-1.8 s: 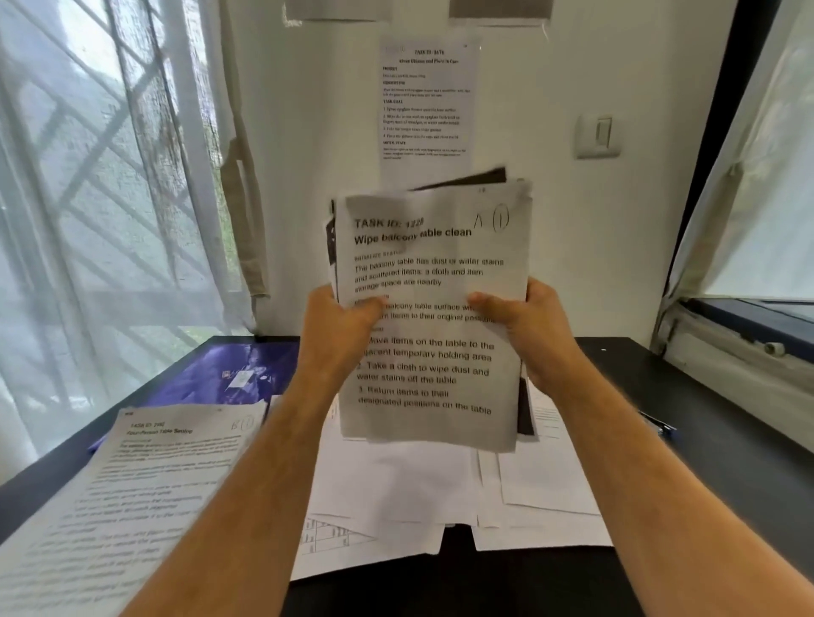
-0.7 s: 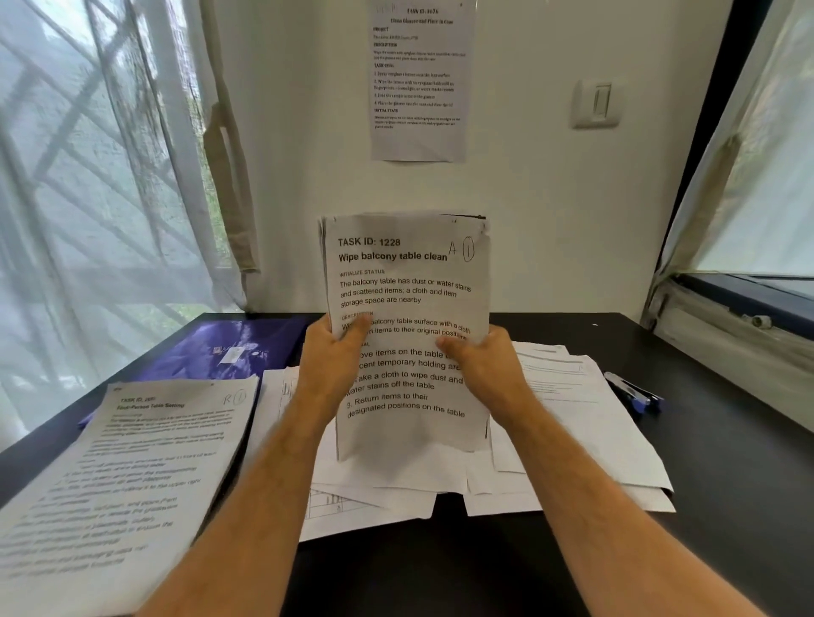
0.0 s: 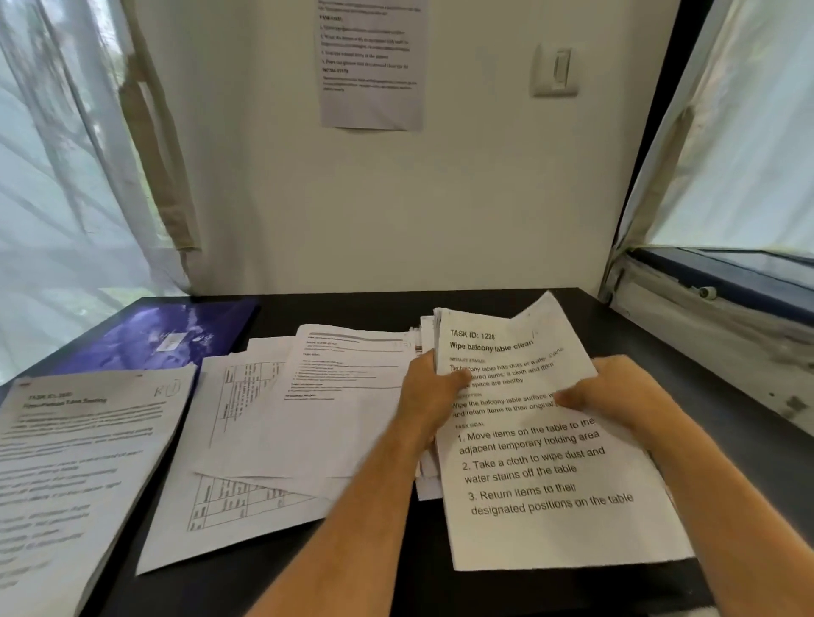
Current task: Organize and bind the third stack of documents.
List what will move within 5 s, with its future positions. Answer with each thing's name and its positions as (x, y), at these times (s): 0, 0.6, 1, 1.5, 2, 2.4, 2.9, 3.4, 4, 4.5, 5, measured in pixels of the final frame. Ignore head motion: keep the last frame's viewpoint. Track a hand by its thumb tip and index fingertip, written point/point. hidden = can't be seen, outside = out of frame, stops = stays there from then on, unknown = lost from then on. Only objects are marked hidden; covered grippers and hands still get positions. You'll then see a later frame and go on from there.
stack of documents titled Wipe balcony table clean: (534, 426) (520, 460) (513, 460) (513, 461) (513, 459) (514, 455) (515, 456) (517, 453) (520, 450) (520, 450) (435, 402)
printed sheet with gray header: (429, 333) (429, 333) (429, 333) (429, 333) (429, 333) (429, 333) (471, 338) (481, 353) (451, 350) (405, 372) (339, 408)
left hand: (471, 373)/(468, 357) (481, 350)/(488, 377) (454, 357)/(456, 346) (477, 365)/(489, 366) (449, 354)/(449, 339) (455, 357)/(431, 330) (464, 365)/(427, 333) (461, 352)/(433, 348) (412, 333)/(406, 323) (363, 343)/(365, 336) (338, 350)/(349, 345)
right hand: (561, 402)/(563, 386) (496, 375)/(495, 369) (497, 376)/(489, 379) (496, 373)/(485, 356) (499, 377)/(490, 379) (500, 374)/(488, 375) (505, 372)/(504, 378) (508, 372)/(501, 369) (513, 368)/(505, 371) (495, 363)/(490, 350) (398, 292)/(393, 295)

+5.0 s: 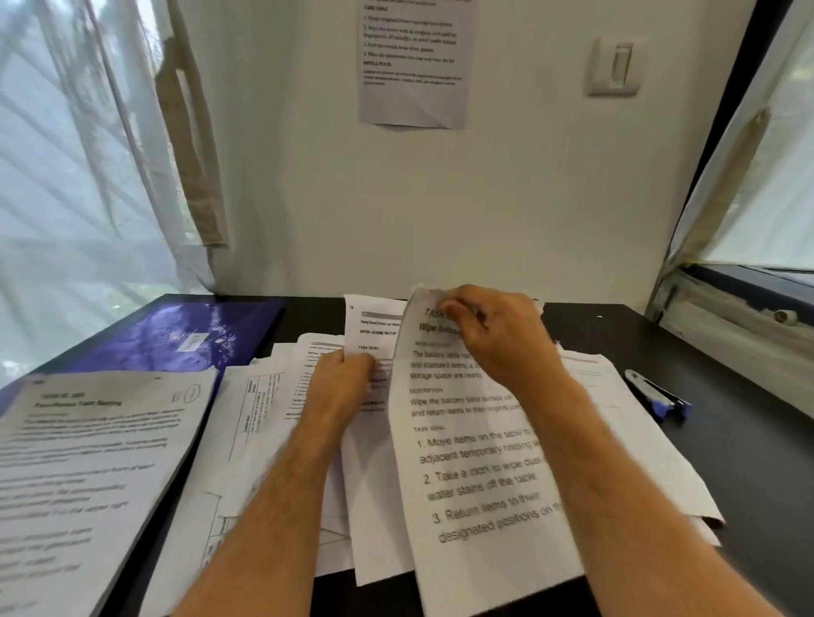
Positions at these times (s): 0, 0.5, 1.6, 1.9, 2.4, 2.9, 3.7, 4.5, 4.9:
stack of documents titled Wipe balcony table clean: (483, 430) (443, 445) (438, 446) (436, 445) (435, 446) (448, 448) (424, 435) (370, 369) (365, 367)
printed sheet with gray header: (375, 433) (358, 467) (369, 501) (368, 503) (369, 501) hidden hidden hidden hidden
printed sheet with gray header: (286, 420) (286, 420) (286, 420) (286, 420) (286, 420) (345, 395) (359, 339) hidden hidden
left hand: (371, 362)/(383, 357) (384, 329)/(403, 329) (400, 341)/(401, 319) (404, 343)/(404, 329) (393, 334)/(409, 350) (371, 391)/(316, 362) (334, 320)/(336, 338) (311, 326)/(308, 319) (313, 341)/(320, 336)
right hand: (446, 300)/(437, 303) (431, 337)/(428, 333) (430, 334)/(434, 300) (429, 337)/(425, 328) (431, 354)/(425, 348) (481, 352)/(476, 346) (427, 330)/(424, 319) (426, 342)/(455, 311) (425, 346)/(428, 332)

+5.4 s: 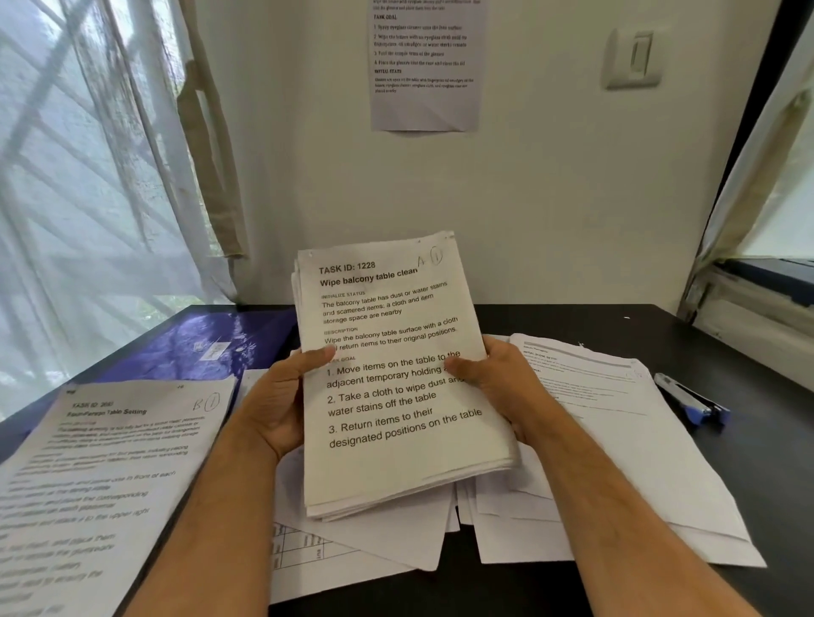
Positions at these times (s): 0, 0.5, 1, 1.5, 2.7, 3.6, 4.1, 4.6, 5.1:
stack of documents titled Wipe balcony table clean: (398, 364) (390, 274) (400, 298) (392, 286) (509, 394) (597, 486) (595, 491) (598, 487) (597, 483)
printed sheet with gray header: (610, 422) (610, 422) (610, 422) (610, 422) (610, 422) (610, 422) (589, 382) (574, 364) (556, 366)
left hand: (339, 356)/(356, 344) (335, 300)/(335, 282) (344, 309)/(347, 301) (348, 304)/(354, 298) (455, 395)/(463, 389) (545, 408)/(557, 399) (543, 357)/(553, 369) (513, 395)/(529, 360) (510, 394)/(515, 357)
right hand: (444, 360)/(443, 344) (449, 313)/(451, 299) (446, 323)/(454, 309) (437, 330)/(448, 314) (556, 459)/(548, 431) (597, 380)/(600, 371) (597, 399)/(606, 398) (593, 393)/(605, 379) (592, 392)/(603, 377)

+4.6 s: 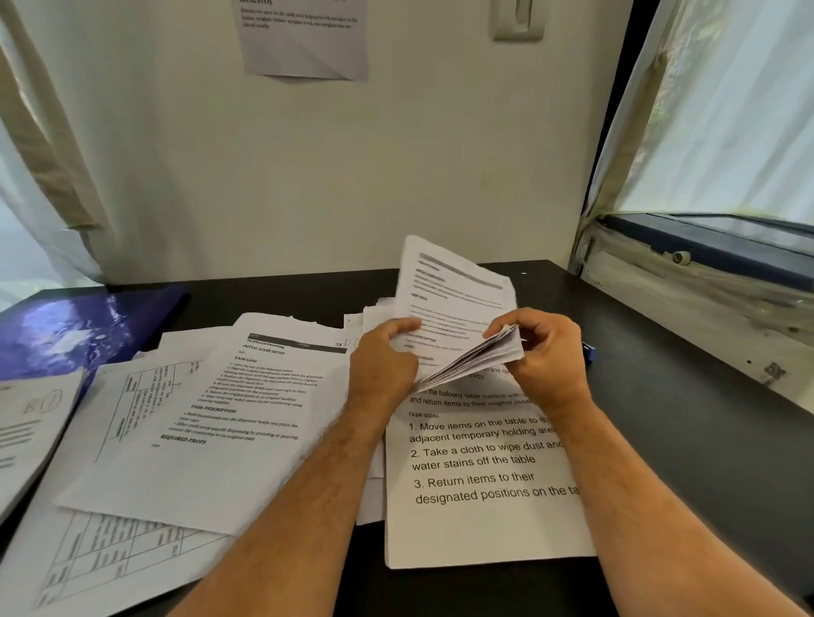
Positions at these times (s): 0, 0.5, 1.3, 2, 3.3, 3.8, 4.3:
stack of documents titled Wipe balcony table clean: (478, 433) (479, 428) (454, 375) (432, 365) (388, 271) (388, 268) (386, 258)
printed sheet with gray header: (452, 318) (434, 323) (366, 290) hidden hidden hidden hidden
left hand: (406, 355)/(420, 320) (403, 355)/(407, 318) (398, 311)/(400, 314) (373, 328)/(354, 308) (340, 282)/(342, 269) stops
right hand: (475, 345)/(484, 330) (474, 345)/(484, 329) (427, 259)/(410, 261) (466, 323)/(470, 325) (431, 285)/(429, 271) (418, 305)/(419, 292) (421, 307)/(423, 293)

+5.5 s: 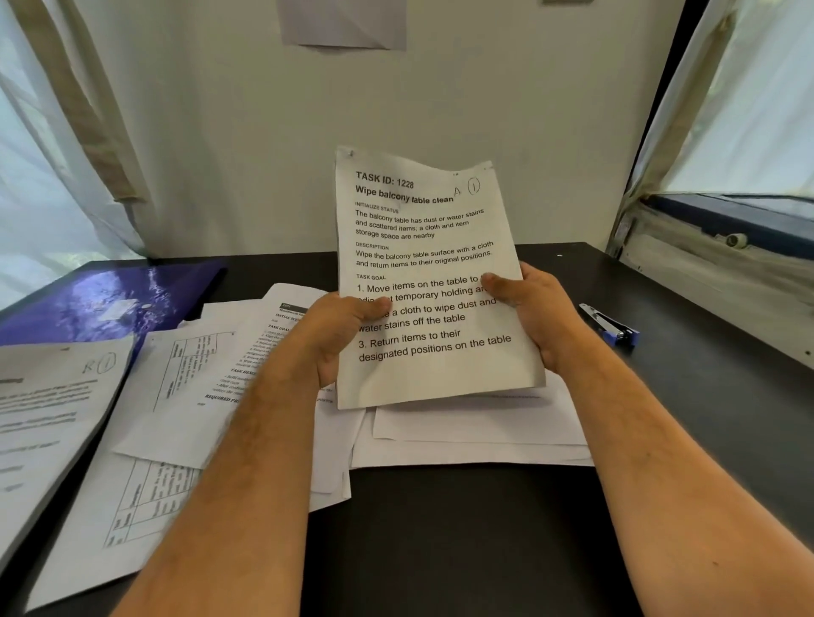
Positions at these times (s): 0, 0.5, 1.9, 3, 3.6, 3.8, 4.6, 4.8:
stack of documents titled Wipe balcony table clean: (430, 277) (440, 309) (444, 402) (483, 415) (498, 420) stops
blue and silver stapler: (609, 326) (609, 326) (609, 326) (609, 326) (609, 326) (603, 324) (580, 315) (583, 272)
left hand: (392, 309)/(396, 297) (399, 333)/(409, 323) (367, 281)/(373, 255) (399, 294)/(378, 277) (515, 290)/(521, 284) (516, 293)/(518, 287) (519, 300)/(532, 290) (519, 299)/(533, 289)
right hand: (483, 280)/(477, 268) (495, 290)/(486, 281) (492, 269)/(474, 280) (543, 291)/(527, 304) (535, 301)/(529, 322) (562, 287)/(557, 292) (582, 322)/(584, 320) (585, 276)/(588, 272)

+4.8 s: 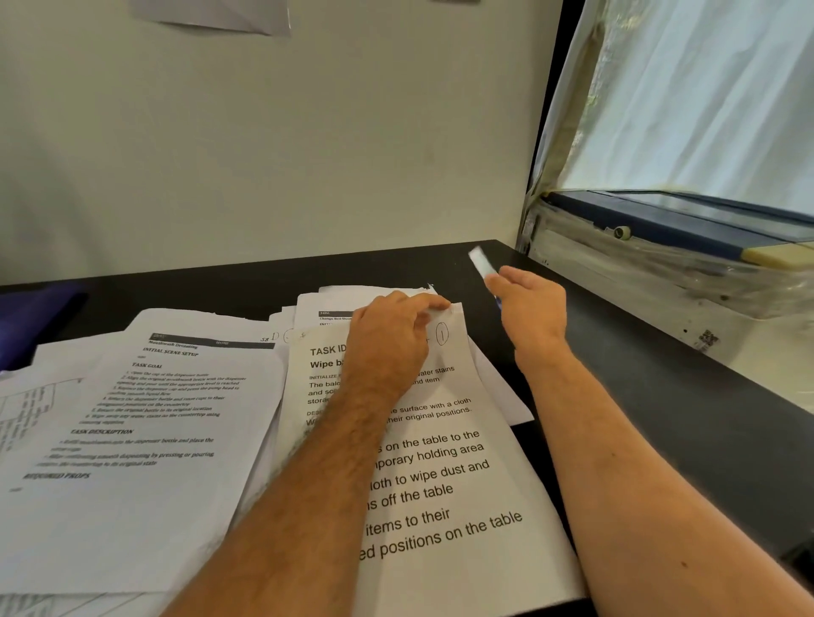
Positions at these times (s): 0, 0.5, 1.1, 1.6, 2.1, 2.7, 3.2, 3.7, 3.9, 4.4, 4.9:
blue and silver stapler: (488, 274) (493, 271) (478, 271) (491, 280) (480, 279) (488, 285) (482, 288) (482, 309) (483, 315) (484, 289) (481, 286)
right hand: (492, 276)/(496, 272) (493, 261)/(483, 278) (467, 266)/(465, 279) (478, 264)/(474, 280) (466, 267)/(469, 282) (472, 270)/(475, 284) (462, 279)/(465, 292) (463, 318)/(459, 318) (464, 324)/(463, 323) (467, 288)/(463, 294) (462, 288)/(462, 297)

